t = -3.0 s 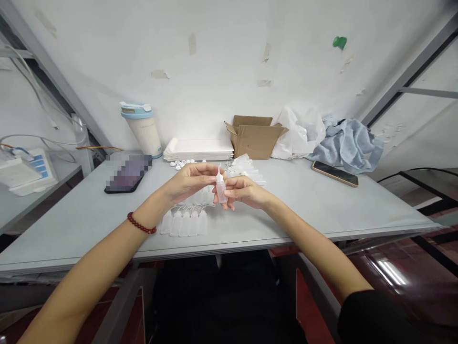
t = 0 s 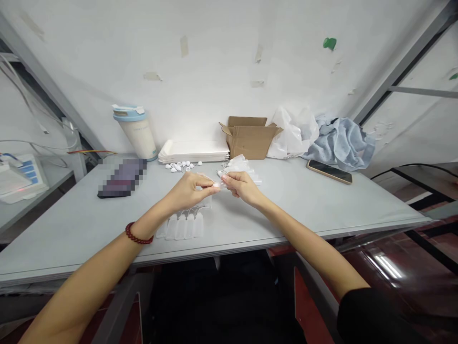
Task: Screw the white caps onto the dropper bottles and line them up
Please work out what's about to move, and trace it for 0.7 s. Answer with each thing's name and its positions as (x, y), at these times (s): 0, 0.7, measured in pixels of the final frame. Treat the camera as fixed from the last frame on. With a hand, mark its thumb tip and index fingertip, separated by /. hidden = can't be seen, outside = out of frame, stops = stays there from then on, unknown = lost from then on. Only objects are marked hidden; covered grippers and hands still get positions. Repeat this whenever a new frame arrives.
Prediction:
small white cap: (216, 185) (194, 177)
left hand: (221, 188)/(208, 200) (208, 176)/(210, 178)
right hand: (221, 175)/(232, 186) (229, 166)/(234, 177)

